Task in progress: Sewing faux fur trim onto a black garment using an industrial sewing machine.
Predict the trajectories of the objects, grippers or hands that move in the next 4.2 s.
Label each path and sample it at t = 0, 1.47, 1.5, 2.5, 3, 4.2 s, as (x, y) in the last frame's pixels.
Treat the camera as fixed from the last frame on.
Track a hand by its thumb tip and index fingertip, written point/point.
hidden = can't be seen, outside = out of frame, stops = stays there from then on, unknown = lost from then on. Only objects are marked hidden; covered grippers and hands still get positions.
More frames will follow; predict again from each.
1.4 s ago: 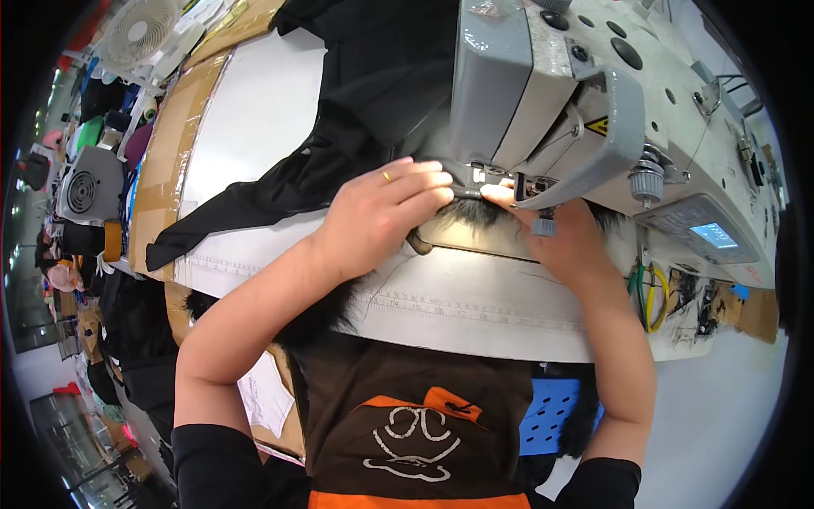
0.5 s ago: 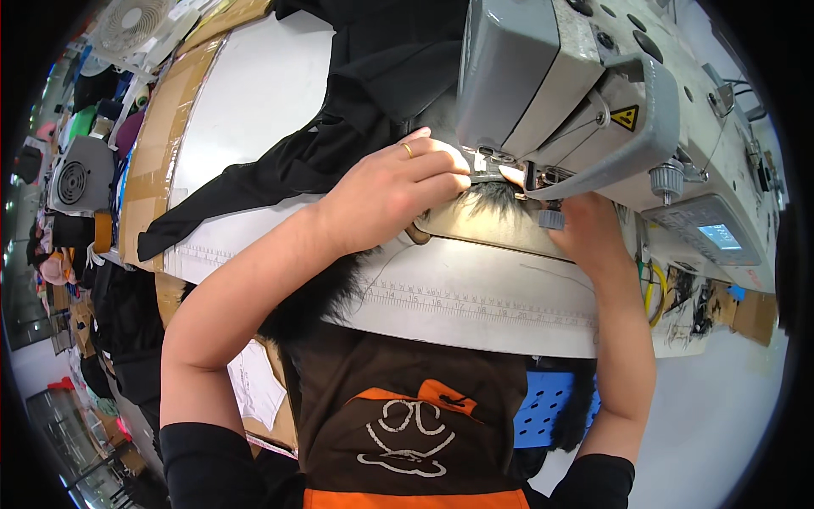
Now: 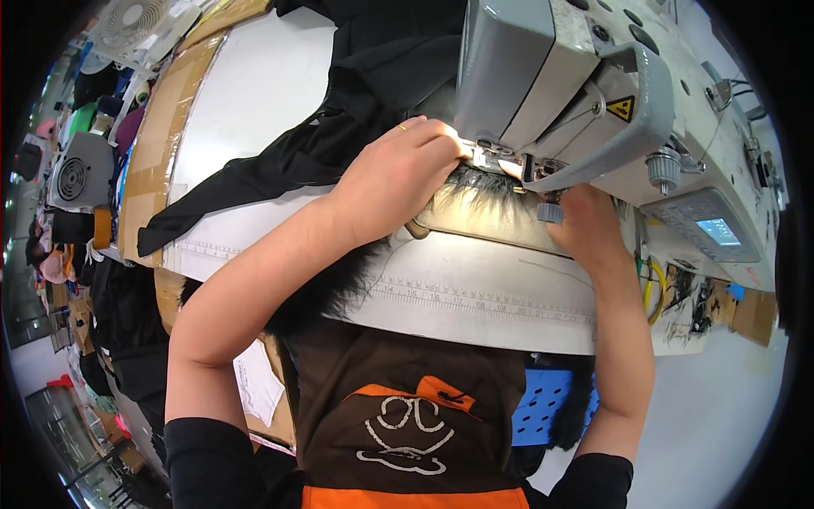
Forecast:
left hand: (443, 165)/(452, 160) (429, 180)/(447, 166) (428, 178)/(446, 165) (448, 179)/(459, 165) (442, 192)/(451, 184) (439, 192)/(445, 180)
right hand: (543, 214)/(542, 189) (544, 203)/(542, 193) (545, 202)/(541, 193) (552, 216)/(544, 193) (518, 209)/(506, 189) (515, 199)/(508, 180)

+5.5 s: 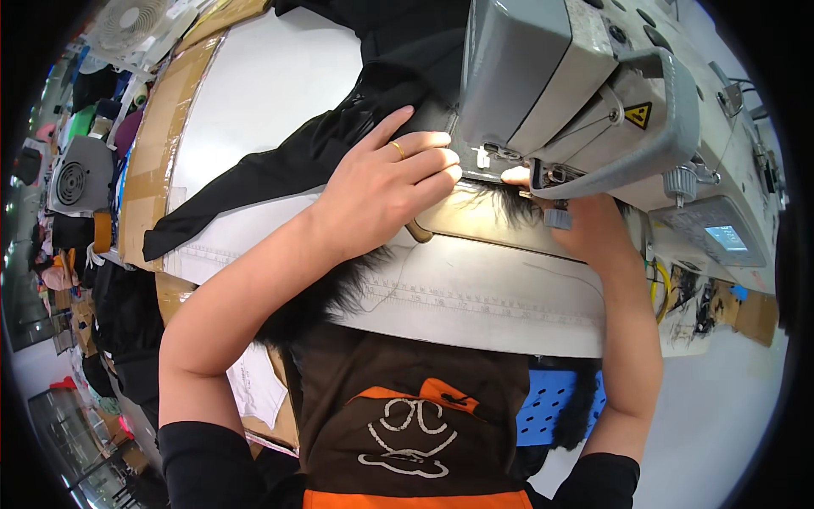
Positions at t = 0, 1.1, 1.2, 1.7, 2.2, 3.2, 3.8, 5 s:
black long-sleeved garment: (388, 87) (404, 80) (404, 80) (408, 77) (405, 80) (391, 105) (403, 92) (414, 88)
black faux fur trim strip: (324, 293) (336, 284) (336, 282) (332, 276) (337, 276) (314, 311) (315, 296) (323, 289)
left hand: (427, 190)/(440, 182) (449, 185)/(457, 174) (447, 187)/(455, 177) (448, 181)/(456, 171) (448, 178)/(451, 171) (427, 208)/(453, 191) (443, 189)/(461, 176) (445, 191)/(447, 181)
right hand: (537, 202)/(536, 194) (540, 209)/(514, 192) (543, 213)/(515, 195) (544, 210)/(524, 194) (546, 202)/(543, 191) (510, 207)/(486, 192) (535, 193)/(534, 187) (550, 203)/(547, 196)

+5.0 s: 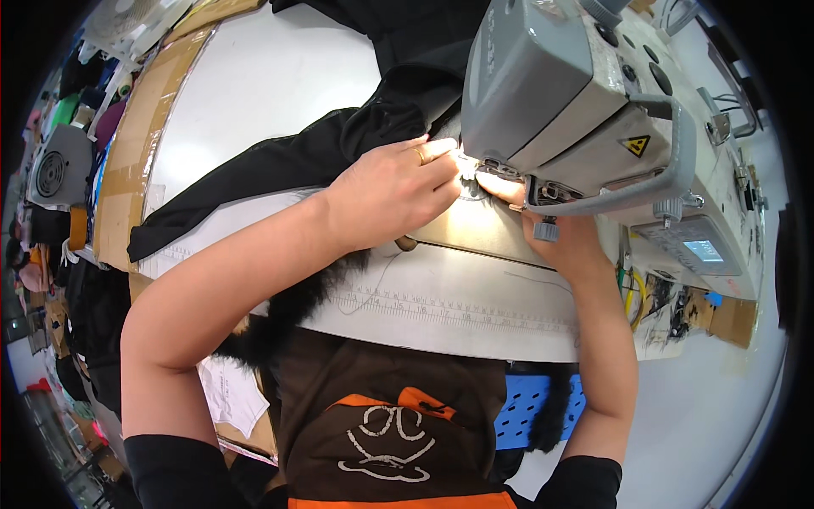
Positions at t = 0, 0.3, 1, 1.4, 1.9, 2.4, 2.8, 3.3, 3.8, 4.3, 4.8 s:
black long-sleeved garment: (403, 95) (405, 96) (404, 90) (406, 109) (407, 109) (411, 109) (414, 108) (422, 100) (421, 101) (418, 98) (421, 94)
black faux fur trim strip: (303, 295) (303, 296) (298, 297) (280, 330) (278, 328) (280, 323) (292, 313) (294, 303) (297, 295) stops
left hand: (428, 199)/(431, 190) (428, 200)/(432, 189) (418, 184)/(431, 172) (415, 218)/(433, 195) (419, 218)/(442, 186) (416, 216)/(442, 188) (425, 199)/(438, 186) (433, 196)/(440, 185) (432, 195)/(437, 186) (434, 193)/(438, 182) (436, 183)/(441, 174)
right hand: (528, 214)/(527, 207) (531, 209)/(534, 213) (524, 208)/(528, 210) (507, 218)/(490, 202) (514, 218)/(483, 202) (524, 219)/(485, 198) (528, 220)/(511, 205) (522, 232)/(532, 223) (523, 215)/(527, 216) (528, 213)/(536, 219) (533, 209)/(540, 213)

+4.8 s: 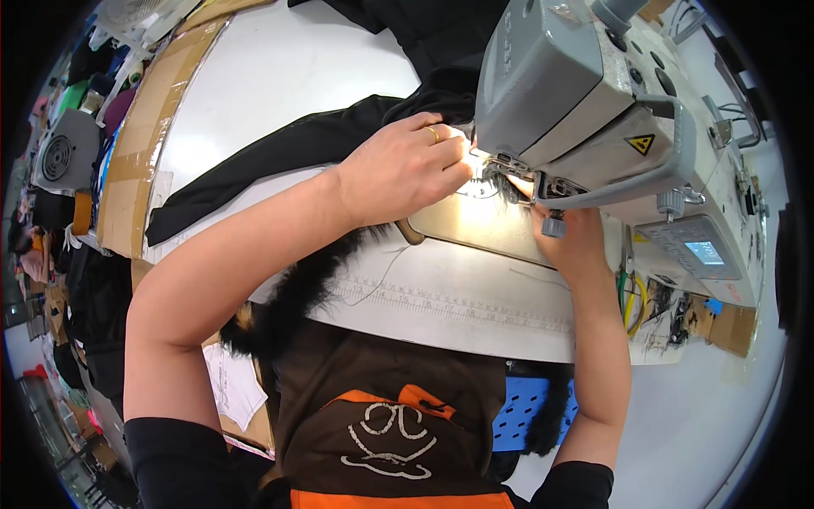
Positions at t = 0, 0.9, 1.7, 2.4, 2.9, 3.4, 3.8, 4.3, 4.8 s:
black long-sleeved garment: (432, 92) (427, 109) (432, 107) (431, 107) (442, 98) stops
black faux fur trim strip: (303, 282) (288, 314) (283, 321) (289, 306) (307, 292) (304, 289) (301, 290) (297, 315) (298, 313)
left hand: (444, 180)/(449, 171) (424, 211)/(436, 188) (418, 209)/(440, 181) (418, 199)/(433, 187) (432, 180)/(444, 177) (432, 178)/(442, 173) (445, 173)/(449, 169) (434, 205)/(442, 196) (434, 202)/(440, 194)
right hand: (538, 210)/(545, 214) (506, 222)/(488, 206) (515, 215)/(503, 196) (522, 218)/(504, 203) (537, 219)/(531, 210) (535, 227)/(538, 214) (536, 235)/(540, 224) (537, 234)/(529, 219) (535, 230)/(526, 212)

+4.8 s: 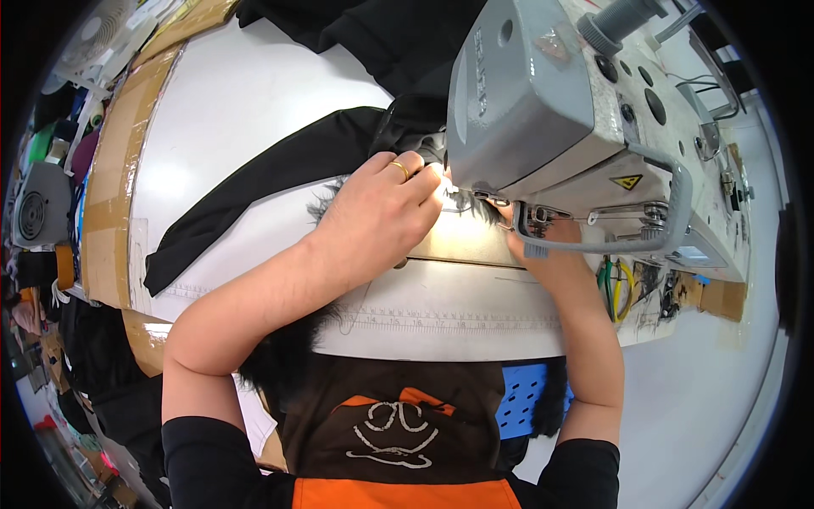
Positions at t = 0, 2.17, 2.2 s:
black long-sleeved garment: (410, 109) (361, 123) (361, 124)
black faux fur trim strip: (293, 344) (286, 323) (286, 323)
left hand: (411, 218)/(416, 209) (391, 213)/(411, 201) (392, 213)/(412, 202)
right hand: (515, 228)/(504, 210) (486, 226)/(466, 205) (484, 227)/(465, 207)

